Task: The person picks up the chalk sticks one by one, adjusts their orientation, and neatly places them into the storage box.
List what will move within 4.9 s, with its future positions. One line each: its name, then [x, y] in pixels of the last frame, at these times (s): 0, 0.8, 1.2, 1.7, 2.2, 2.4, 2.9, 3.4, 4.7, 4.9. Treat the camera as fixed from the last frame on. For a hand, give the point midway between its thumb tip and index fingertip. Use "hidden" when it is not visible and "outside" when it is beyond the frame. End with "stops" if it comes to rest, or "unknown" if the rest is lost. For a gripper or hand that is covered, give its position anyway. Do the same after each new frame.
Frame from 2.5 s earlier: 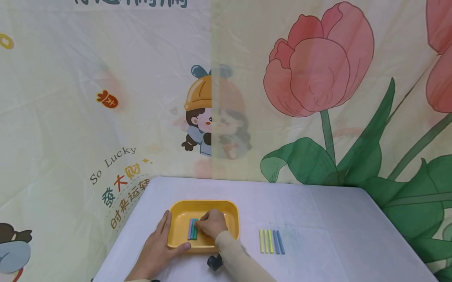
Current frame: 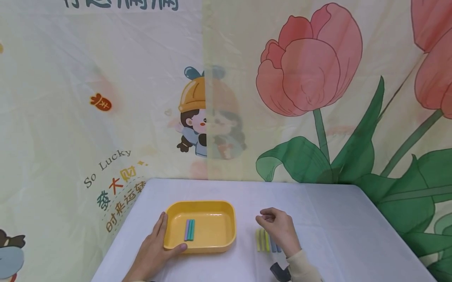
blue chalk stick: [278, 246] [278, 246] [278, 246] [277, 241] [277, 240] [277, 241] [276, 240] [273, 234] [243, 227] [237, 227]
right hand: [257, 217] [277, 237] [277, 240] [276, 239] [277, 240] [276, 241] [275, 241] [272, 234] [241, 223] [236, 222]

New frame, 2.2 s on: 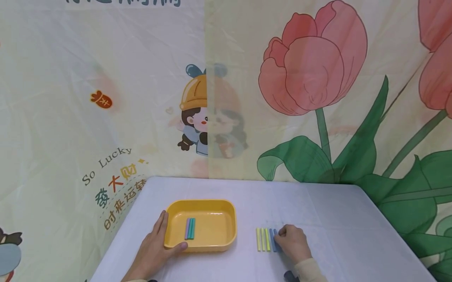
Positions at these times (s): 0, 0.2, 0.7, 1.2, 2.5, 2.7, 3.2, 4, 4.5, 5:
blue chalk stick: [278, 240] [278, 241] [277, 240] [274, 234] [244, 227] [239, 226] [226, 223] [205, 216] [199, 220] [197, 226]
right hand: [277, 240] [276, 241] [276, 241] [272, 234] [241, 222] [236, 222] [223, 217] [204, 211] [196, 217] [194, 226]

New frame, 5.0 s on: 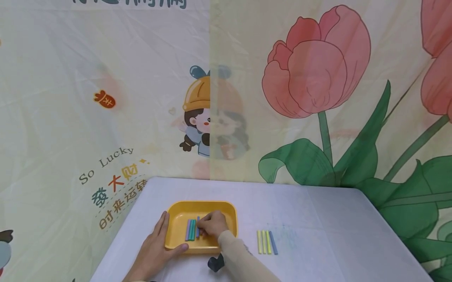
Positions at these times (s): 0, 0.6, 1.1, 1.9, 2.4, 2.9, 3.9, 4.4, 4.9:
right hand: [195, 227] [194, 229] [195, 227] [204, 228] [222, 225] [239, 229] [275, 241] [273, 244] [272, 244]

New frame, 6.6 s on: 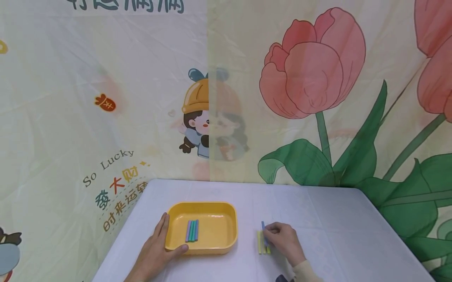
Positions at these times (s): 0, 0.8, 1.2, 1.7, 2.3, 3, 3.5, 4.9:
blue chalk stick: [265, 233] [243, 224] [228, 219] [210, 215] [204, 221] [201, 228] stops
right hand: [264, 233] [241, 223] [226, 217] [209, 214] [201, 222] [198, 226] [198, 228] [212, 221]

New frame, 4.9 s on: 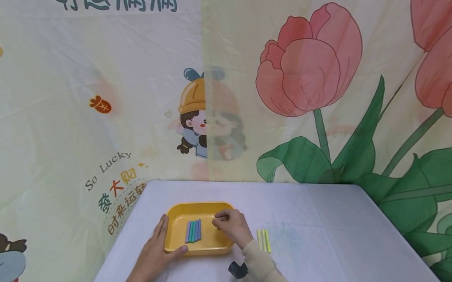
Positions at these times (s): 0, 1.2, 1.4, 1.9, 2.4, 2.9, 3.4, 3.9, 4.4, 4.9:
yellow chalk stick: [268, 240] [268, 240] [268, 240] [268, 240] [268, 241] [268, 240] [268, 239] [268, 240] [260, 235] [250, 230]
right hand: [212, 222] [262, 224] [267, 229] [268, 241] [268, 241] [268, 240] [267, 239] [268, 239] [261, 233] [250, 227]

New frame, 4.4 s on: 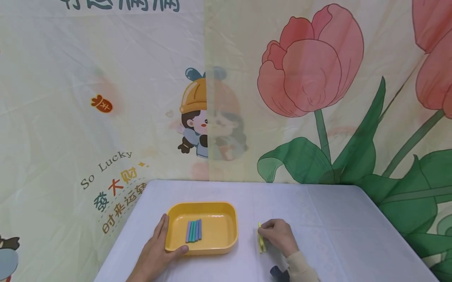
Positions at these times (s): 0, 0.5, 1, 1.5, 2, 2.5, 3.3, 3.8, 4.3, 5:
yellow chalk stick: [261, 235] [250, 230] [235, 221] [221, 219] [210, 217] [206, 221] [203, 228] stops
right hand: [261, 233] [250, 227] [235, 219] [220, 218] [209, 217] [205, 220] [202, 226] [202, 226] [206, 224] [230, 223]

